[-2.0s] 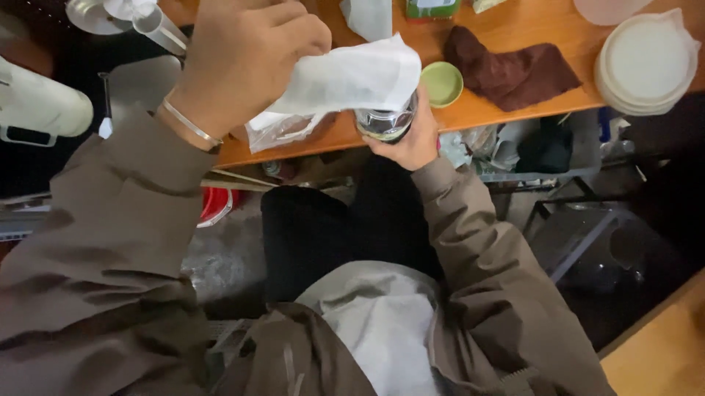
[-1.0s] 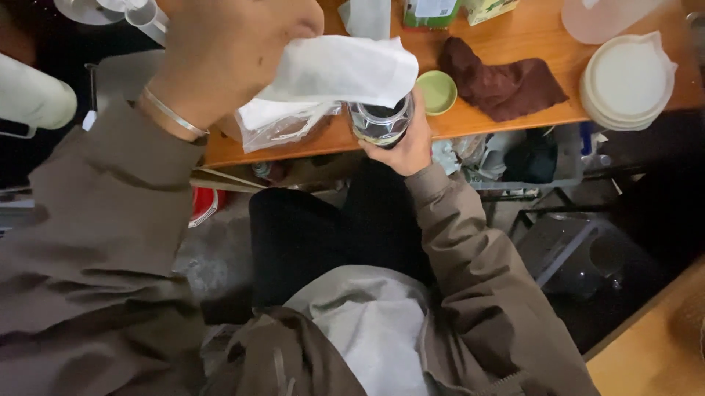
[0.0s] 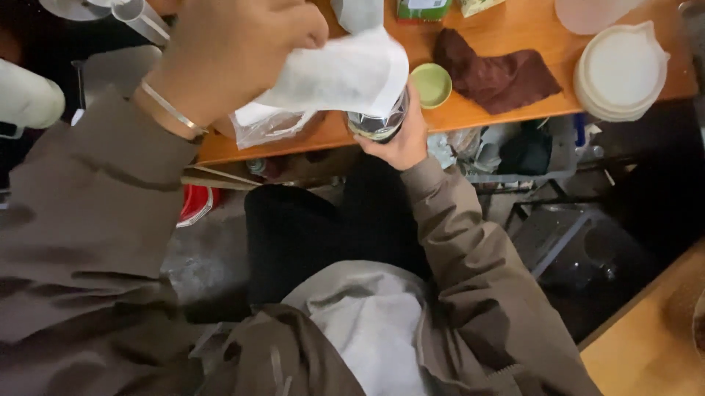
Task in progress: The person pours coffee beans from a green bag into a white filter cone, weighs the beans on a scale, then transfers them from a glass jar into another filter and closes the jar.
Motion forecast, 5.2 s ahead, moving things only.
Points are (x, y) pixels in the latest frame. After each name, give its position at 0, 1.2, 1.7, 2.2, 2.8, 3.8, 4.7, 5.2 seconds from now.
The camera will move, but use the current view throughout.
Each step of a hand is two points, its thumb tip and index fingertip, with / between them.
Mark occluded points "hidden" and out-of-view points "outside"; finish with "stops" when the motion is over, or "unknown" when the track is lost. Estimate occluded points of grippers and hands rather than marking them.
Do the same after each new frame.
white drawstring filter bag: (336, 76) (338, 75) (342, 76) (333, 90) (344, 97) (335, 85) (296, 185) (295, 209)
clear jar with dark contents: (378, 121) (376, 121) (377, 122) (382, 121) (386, 113) (382, 108) (376, 104) (376, 104)
left hand: (287, 26)/(304, 44) (290, 16)/(302, 38) (300, 20)/(308, 45) (288, 66)/(293, 75) (338, 114)/(323, 78) (299, 73)/(301, 65) (281, 170)/(282, 156) (283, 197)/(291, 193)
right hand: (359, 138)/(404, 75) (358, 137)/(405, 74) (358, 136)/(403, 74) (357, 137)/(398, 72) (352, 139)/(406, 69) (358, 139)/(405, 75) (316, 214)/(313, 208) (276, 222)/(281, 226)

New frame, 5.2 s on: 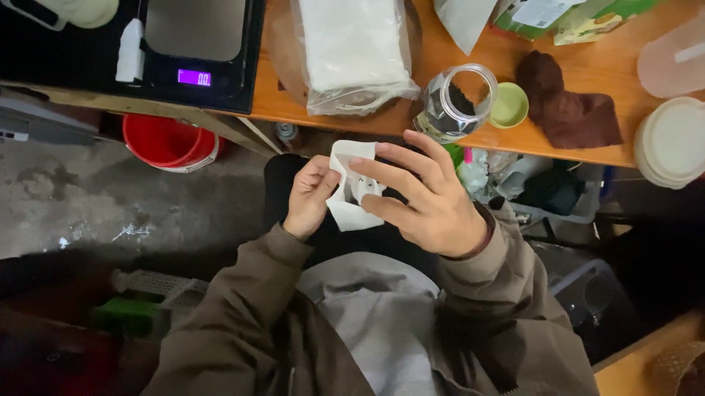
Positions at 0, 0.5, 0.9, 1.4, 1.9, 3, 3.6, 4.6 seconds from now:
white drawstring filter bag: (355, 187) (167, 32) outside (209, 8) (209, 8) (225, 16) (196, 2) (196, 2)
left hand: (333, 171)/(341, 169) (113, 4)/outside outside outside outside (229, 25)/outside (225, 42)/(204, 19) (242, 26)/(218, 29)
right hand: (368, 198)/(366, 203) (371, 208)/(371, 198) (355, 241)/(349, 221) (365, 229)/(361, 208) (365, 229)/(360, 211) (463, 105)/(533, 70) (465, 94)/(477, 93) (489, 29)/(415, 31)

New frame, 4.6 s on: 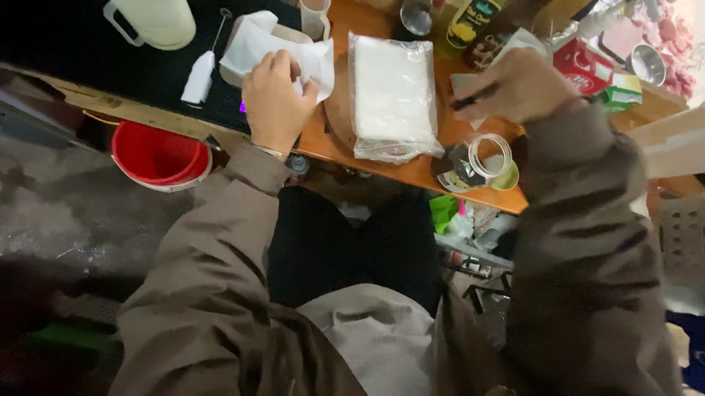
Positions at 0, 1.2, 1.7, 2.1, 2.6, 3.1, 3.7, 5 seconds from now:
white drawstring filter bag: (275, 53) (275, 75) stops
clear jar with dark contents: (474, 163) (474, 163) (474, 163) (474, 163) (474, 163) (474, 163) (477, 164) (430, 264)
round green jar lid: (504, 176) (504, 176) (504, 176) (504, 176) (504, 176) (506, 176) (530, 174) (461, 265)
left hand: (312, 79)/(294, 77) (195, 73)/(193, 95) (247, 99)/(243, 113) (276, 115)/(270, 129) (301, 131)/(284, 122) (311, 139)/(310, 124) (486, 199)/(469, 133) (420, 269)/(428, 228)
right hand: (524, 121)/(458, 110) (482, 126)/(485, 124) (510, 149)/(515, 148) (509, 150)/(512, 147) (497, 159)/(503, 146) (489, 190)/(528, 162) (499, 191)/(553, 140) (445, 262)/(461, 246)

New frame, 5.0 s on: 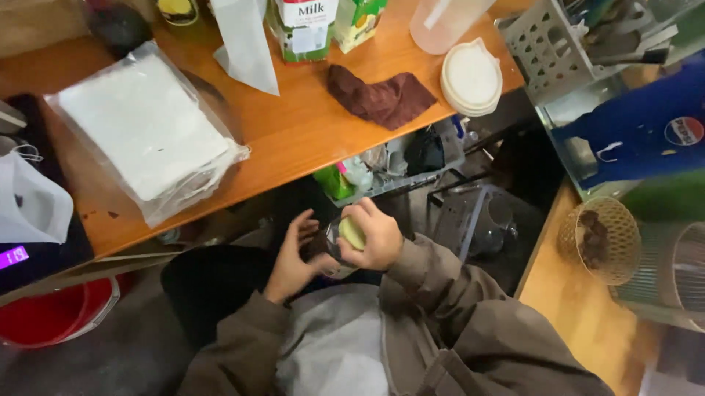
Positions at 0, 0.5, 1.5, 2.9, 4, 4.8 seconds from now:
white drawstring filter bag: (31, 204) (31, 204) (31, 204) (228, 310) (286, 247) (288, 257)
clear jar with dark contents: (334, 245) (345, 243) (442, 138) hidden hidden hidden
round green jar lid: (352, 233) (364, 233) (438, 143) hidden hidden hidden
left hand: (329, 255)/(312, 213) (356, 270)/(356, 249) (303, 249)/(278, 216) (161, 312)/(163, 317) (277, 267)/(262, 243) (301, 252)/(299, 259)
right hand: (338, 240)/(342, 216) (365, 213)/(355, 213) (427, 133)/(444, 134) (276, 288)/(253, 231) (285, 252)/(285, 267) (358, 187)/(353, 208)

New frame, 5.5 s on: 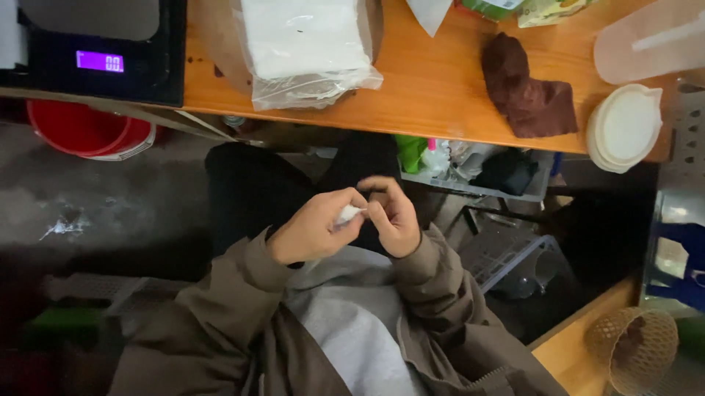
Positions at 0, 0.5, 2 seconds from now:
white drawstring filter bag: (346, 216) (334, 212) (327, 205)
left hand: (362, 218)/(366, 219) (355, 219)/(348, 205) (349, 208)/(356, 211)
right hand: (370, 200)/(362, 195) (369, 220)/(399, 239) (357, 220)/(367, 231)

